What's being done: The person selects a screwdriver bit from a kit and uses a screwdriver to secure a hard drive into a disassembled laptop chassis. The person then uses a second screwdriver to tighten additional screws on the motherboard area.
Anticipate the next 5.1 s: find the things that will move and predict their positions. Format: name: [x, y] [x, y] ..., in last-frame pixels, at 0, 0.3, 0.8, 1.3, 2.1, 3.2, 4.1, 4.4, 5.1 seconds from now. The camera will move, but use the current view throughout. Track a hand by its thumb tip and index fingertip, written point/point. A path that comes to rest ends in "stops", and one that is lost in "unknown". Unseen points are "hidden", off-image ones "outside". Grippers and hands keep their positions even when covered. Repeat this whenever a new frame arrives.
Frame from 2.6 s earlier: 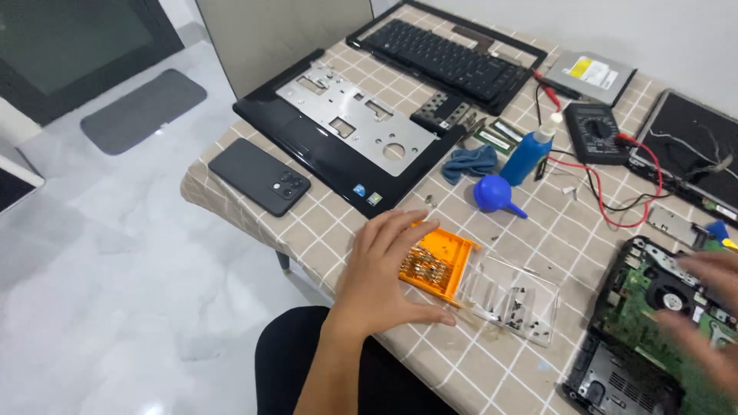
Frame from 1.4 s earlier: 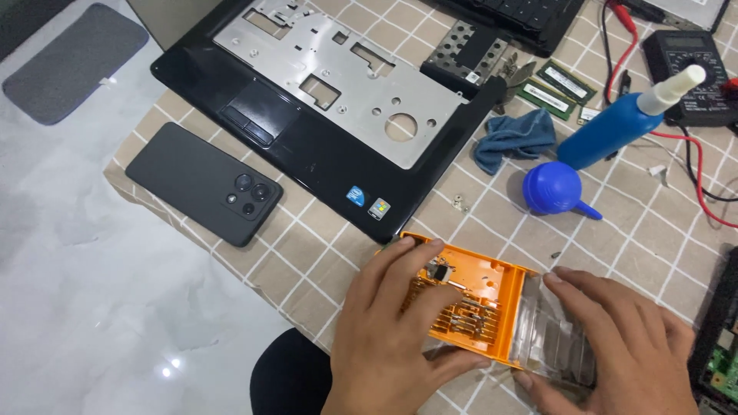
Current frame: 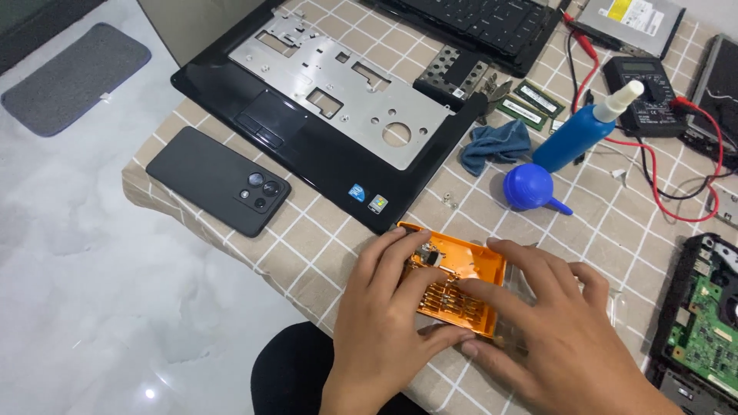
right hand: [463, 344]/[460, 283] [460, 342]/[459, 284] [461, 333]/[457, 281] [462, 331]/[470, 285] [471, 321]/[462, 289] [474, 314]/[456, 285] [471, 322]/[459, 288] [467, 324]/[459, 291] [465, 325]/[460, 292]

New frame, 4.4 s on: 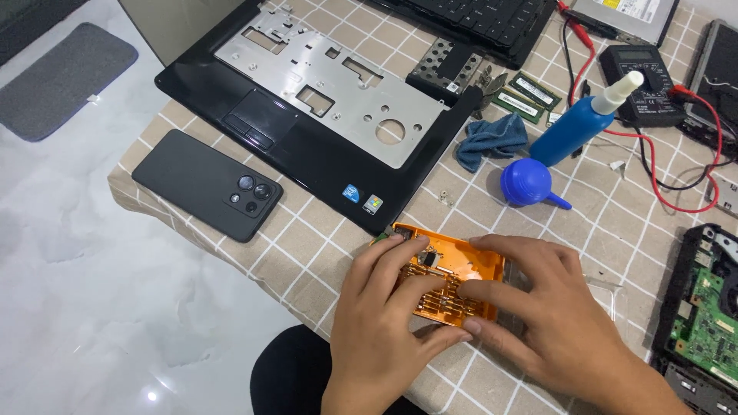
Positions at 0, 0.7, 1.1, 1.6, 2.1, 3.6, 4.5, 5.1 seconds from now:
short grey cable with tiny circuit board: [424, 255] [424, 255] [424, 255] [424, 255] [424, 255] [424, 255] [424, 255] [402, 244]
left hand: [471, 323]/[441, 276] [467, 320]/[444, 280] [465, 319]/[441, 280] [470, 321]/[435, 257] [470, 325]/[445, 277] [471, 324]/[406, 225] [464, 317]/[385, 230] [404, 295]/[336, 238]
right hand: [465, 325]/[456, 292] [462, 327]/[457, 292] [462, 333]/[459, 292] [462, 327]/[461, 292] [466, 319]/[460, 290] [461, 332]/[443, 267] [450, 323]/[441, 282] [432, 266]/[424, 250]

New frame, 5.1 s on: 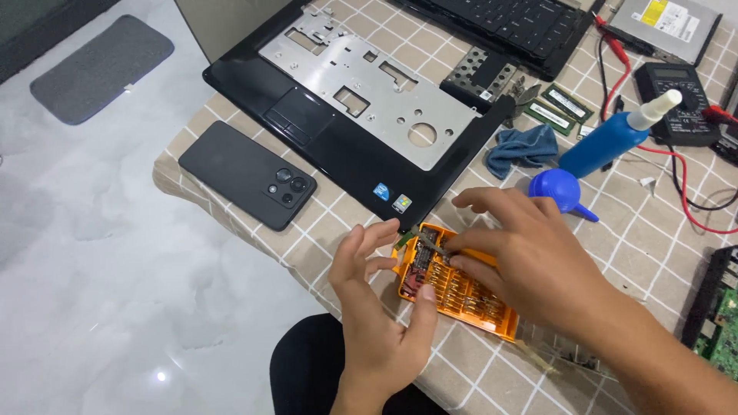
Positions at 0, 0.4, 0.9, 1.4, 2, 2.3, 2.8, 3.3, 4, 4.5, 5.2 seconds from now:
short grey cable with tiny circuit board: [427, 241] [472, 255] outside outside outside outside outside outside outside outside outside
left hand: [427, 288]/[368, 229] [450, 291]/[428, 244] outside outside outside outside outside outside outside outside outside
right hand: [453, 265]/[446, 250] [496, 271]/[491, 263] outside outside outside outside outside outside outside outside outside

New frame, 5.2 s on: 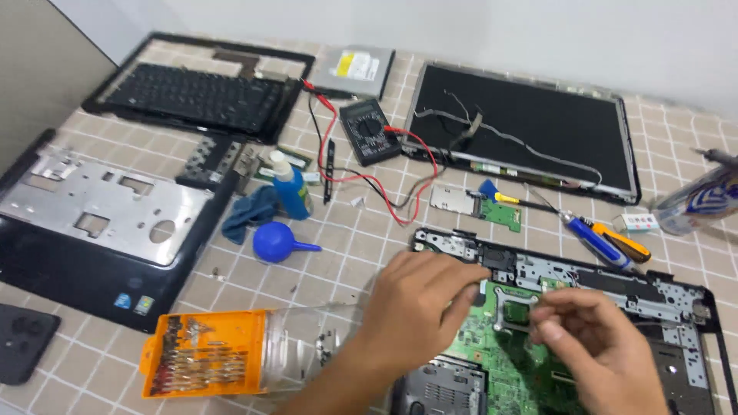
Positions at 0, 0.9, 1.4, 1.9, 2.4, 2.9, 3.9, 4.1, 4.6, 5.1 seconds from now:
short grey cable with tiny circuit board: [507, 302] hidden hidden [377, 262] stops
green circuit board with silver metal cage: [475, 206] [457, 204] [528, 270] [594, 390] outside outside outside stops
left hand: [470, 286]/[485, 275] [393, 253]/[405, 224] [473, 310]/[467, 243] outside/[558, 365] outside outside outside outside outside outside
right hand: [545, 327]/[544, 302] [454, 213]/[442, 179] [564, 308]/[595, 246] outside/[661, 391] outside outside outside outside outside outside

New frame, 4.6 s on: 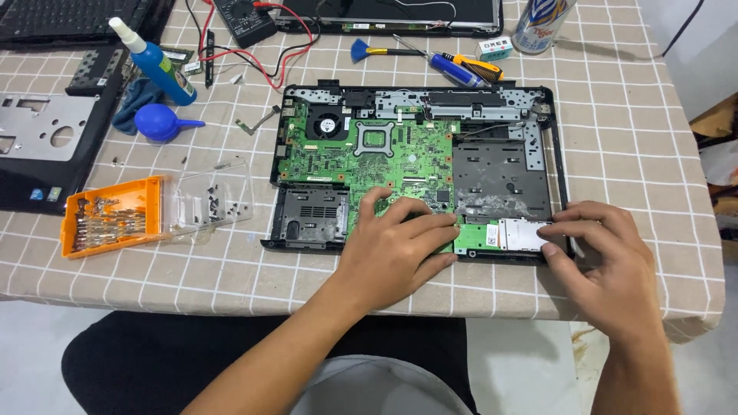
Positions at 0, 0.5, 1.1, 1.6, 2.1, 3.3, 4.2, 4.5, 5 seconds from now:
left hand: [455, 255]/[457, 231] [461, 248]/[455, 235] [462, 248]/[453, 239] [459, 284]/[455, 250] [458, 283]/[454, 250] [478, 301]/[477, 250] [498, 308]/[494, 277] [499, 307]/[497, 274] [491, 319]/[491, 277]
right hand: [547, 243]/[545, 235] [548, 244]/[542, 220] [538, 246]/[541, 225] [500, 263]/[501, 238] [465, 272]/[464, 250] [529, 266]/[545, 229] [530, 278]/[613, 242] [517, 275]/[536, 244] [516, 271]/[541, 239]

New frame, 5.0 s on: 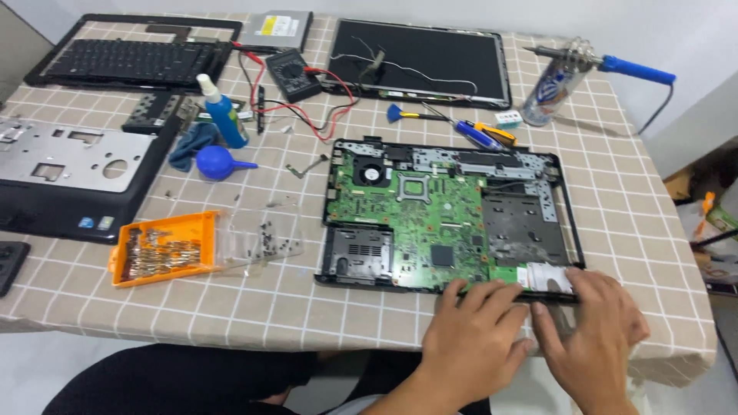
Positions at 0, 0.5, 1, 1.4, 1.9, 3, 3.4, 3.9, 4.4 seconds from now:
blue-handled screwdriver: [468, 130] [468, 130] [468, 130] [464, 126] [473, 124] [485, 231] [557, 245] [605, 295] [630, 312]
left hand: [530, 346]/[526, 308] [340, 262]/[345, 247] [333, 269]/[340, 245] [320, 262]/[334, 246] [310, 267]/[327, 247] [254, 219]/[260, 218] [267, 188]/[265, 190] [487, 258]/[478, 259] [493, 259]/[492, 258]
right hand: [542, 305]/[563, 276] [540, 301]/[587, 273] [515, 190]/[533, 158] [459, 135]/[472, 129] [466, 137]/[469, 134] [491, 237]/[491, 231] [565, 256]/[564, 248] [609, 307]/[613, 292] [635, 329]/[638, 313]

